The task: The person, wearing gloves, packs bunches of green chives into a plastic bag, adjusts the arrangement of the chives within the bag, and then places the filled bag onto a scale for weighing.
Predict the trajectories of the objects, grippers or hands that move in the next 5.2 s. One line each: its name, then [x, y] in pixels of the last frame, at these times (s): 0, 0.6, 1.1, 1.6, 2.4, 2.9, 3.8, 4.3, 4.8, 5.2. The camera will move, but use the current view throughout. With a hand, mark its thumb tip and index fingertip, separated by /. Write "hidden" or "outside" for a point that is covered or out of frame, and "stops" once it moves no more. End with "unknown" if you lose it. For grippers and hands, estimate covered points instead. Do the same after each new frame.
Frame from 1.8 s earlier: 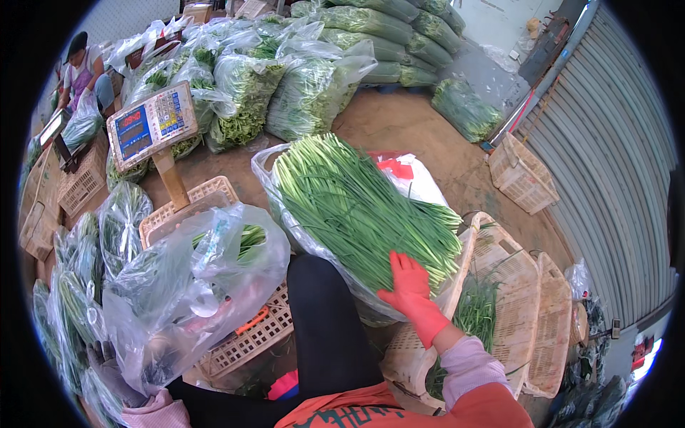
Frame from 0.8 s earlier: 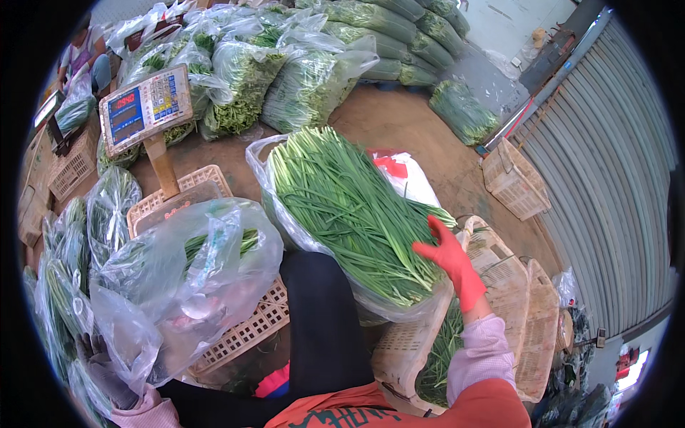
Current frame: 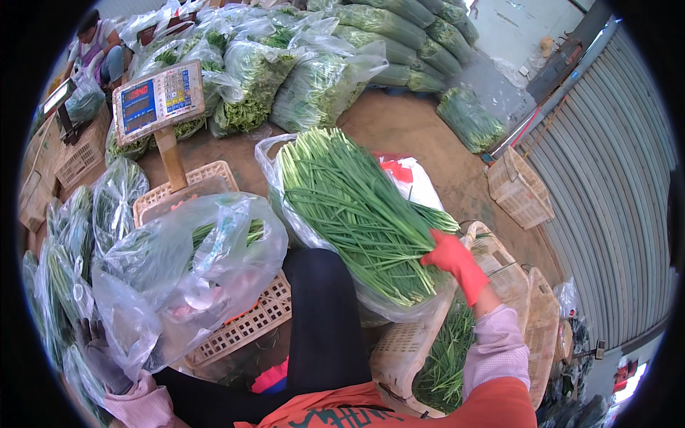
bunch of green chives: [396, 214] [433, 173] [444, 181] [404, 249] [473, 252] [424, 207] [379, 191] [408, 242] [404, 272] [543, 224]
few chive stalks: hidden hidden hidden hidden [334, 283] [320, 259] [313, 255] [344, 259] hidden hidden
right hand: [423, 259]/[424, 228] [439, 233]/[444, 220] [438, 241]/[439, 233] [436, 303]/[444, 285] [477, 289]/[471, 284] [419, 261]/[421, 246] [448, 235]/[447, 209] [433, 289]/[425, 279] [378, 336]/[369, 317] [527, 281]/[518, 240]

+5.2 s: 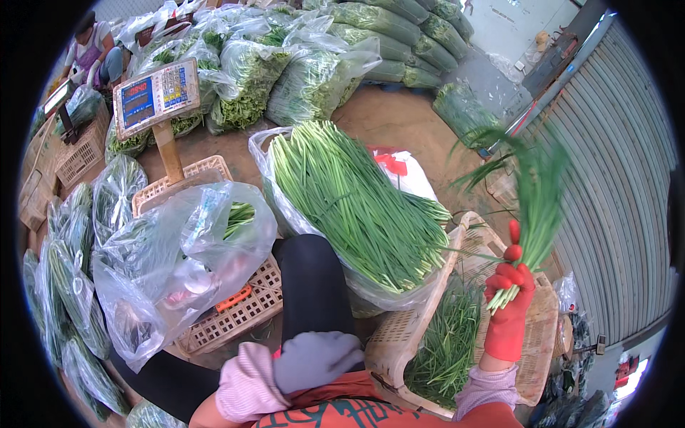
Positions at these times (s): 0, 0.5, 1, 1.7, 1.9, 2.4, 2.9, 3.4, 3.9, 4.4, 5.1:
clear plastic bag of chives: [184, 265] [173, 261] [142, 266] [147, 235] [132, 244] [134, 254] [158, 249] [150, 249] [140, 249] [148, 237] [159, 236]
bunch of green chives: [537, 209] [420, 234] [103, 64] [103, 241] [158, 238] [170, 241] [174, 243] [173, 245] [176, 239] [166, 242] [161, 242]
small handful of chives: hidden hidden hidden hidden hidden hidden hidden hidden hidden [190, 193] [422, 27]
left hand: [358, 358]/[352, 347] [145, 306]/[139, 292] [136, 301]/[142, 273] [71, 264]/[59, 220] [62, 270]/[49, 219] [82, 306]/[65, 257] [86, 298]/[68, 252] unknown
right hand: [523, 267]/[513, 227] [421, 243]/[410, 233] [80, 297]/[57, 248] [176, 213]/[156, 206] [211, 199]/[195, 188] [228, 206]/[223, 190] [215, 191]/[214, 185] [232, 235]/[224, 214] [236, 229]/[226, 209] [201, 185]/[207, 185] [428, 90]/[397, 66]

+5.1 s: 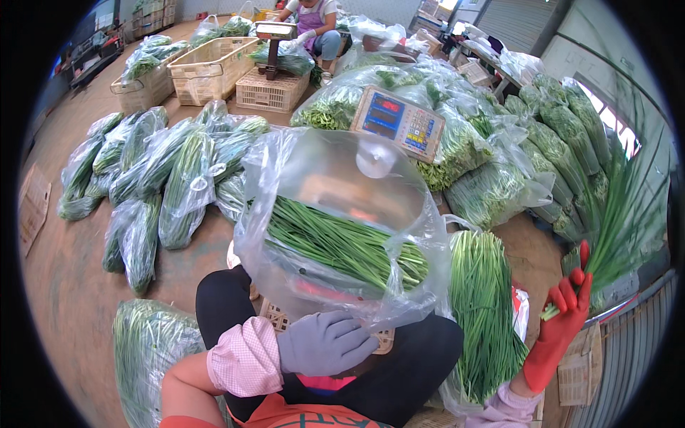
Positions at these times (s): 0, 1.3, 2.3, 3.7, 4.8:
clear plastic bag of chives: [340, 235] [340, 235] [373, 227] [345, 240] [337, 257]
left hand: [353, 353]/[374, 338] [257, 262]/[215, 209] [348, 125]/[343, 105] [304, 165]/[324, 158] [355, 218]/[366, 195]
right hand: [591, 276]/[584, 246] [471, 326]/[490, 307] [479, 171]/[464, 161] [418, 234]/[400, 217] [436, 255]/[392, 246]

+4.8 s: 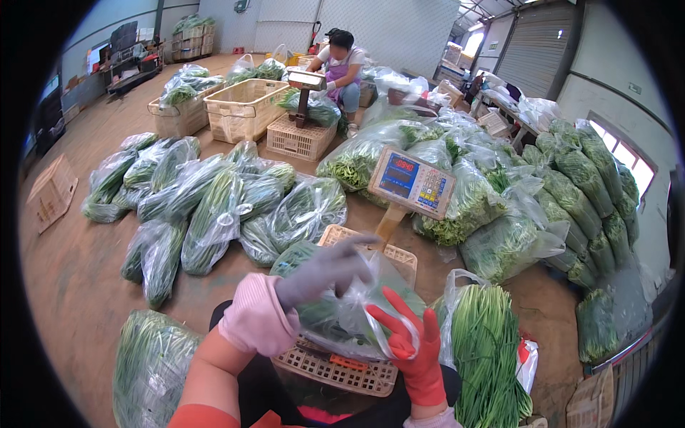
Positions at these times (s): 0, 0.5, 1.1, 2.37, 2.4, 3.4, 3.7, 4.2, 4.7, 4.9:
clear plastic bag of chives: [342, 302] [330, 292] [354, 302] [141, 160] [140, 170] stops
clear plastic bag of chives: [213, 220] [213, 220] [213, 220] [213, 220] [213, 220] [218, 167] [257, 205] [355, 276] [368, 299] [354, 310]
left hand: [361, 269]/[374, 250] [368, 325]/[375, 318] [329, 280]/[333, 262] [177, 235]/[175, 236] [188, 247]/[187, 249] [206, 210]/[202, 212] [238, 164]/[247, 169] [355, 255]/[350, 239] [322, 268]/[321, 259] [333, 277]/[339, 265]
right hand: [434, 306]/[395, 297] [387, 308]/[376, 280] [422, 310]/[420, 295] [432, 305]/[428, 299] [431, 306]/[427, 301] [408, 328]/[405, 325] [397, 340]/[389, 337] [463, 299]/[446, 292] [418, 307]/[423, 294] [382, 309]/[392, 289]

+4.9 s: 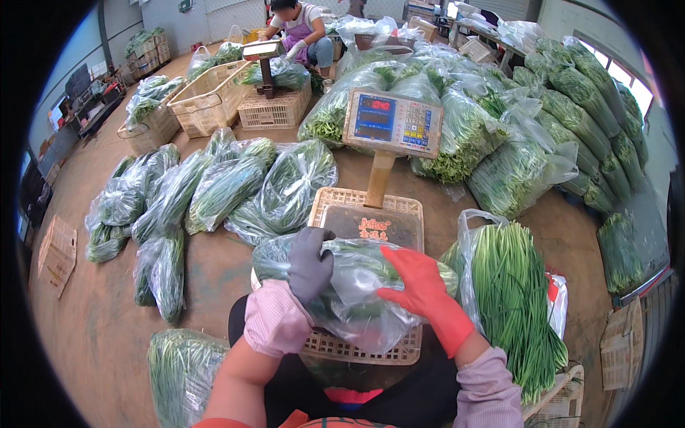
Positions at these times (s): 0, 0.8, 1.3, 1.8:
clear plastic bag of chives: [353, 287] [358, 272] [347, 285] [345, 283]
left hand: [326, 251]/[330, 237] [409, 286]/[406, 275] [386, 303]/[382, 294] [386, 307]/[386, 298]
right hand: [389, 275]/[396, 251] [440, 269]/[442, 252] [399, 285]/[393, 277] [407, 303]/[404, 291]

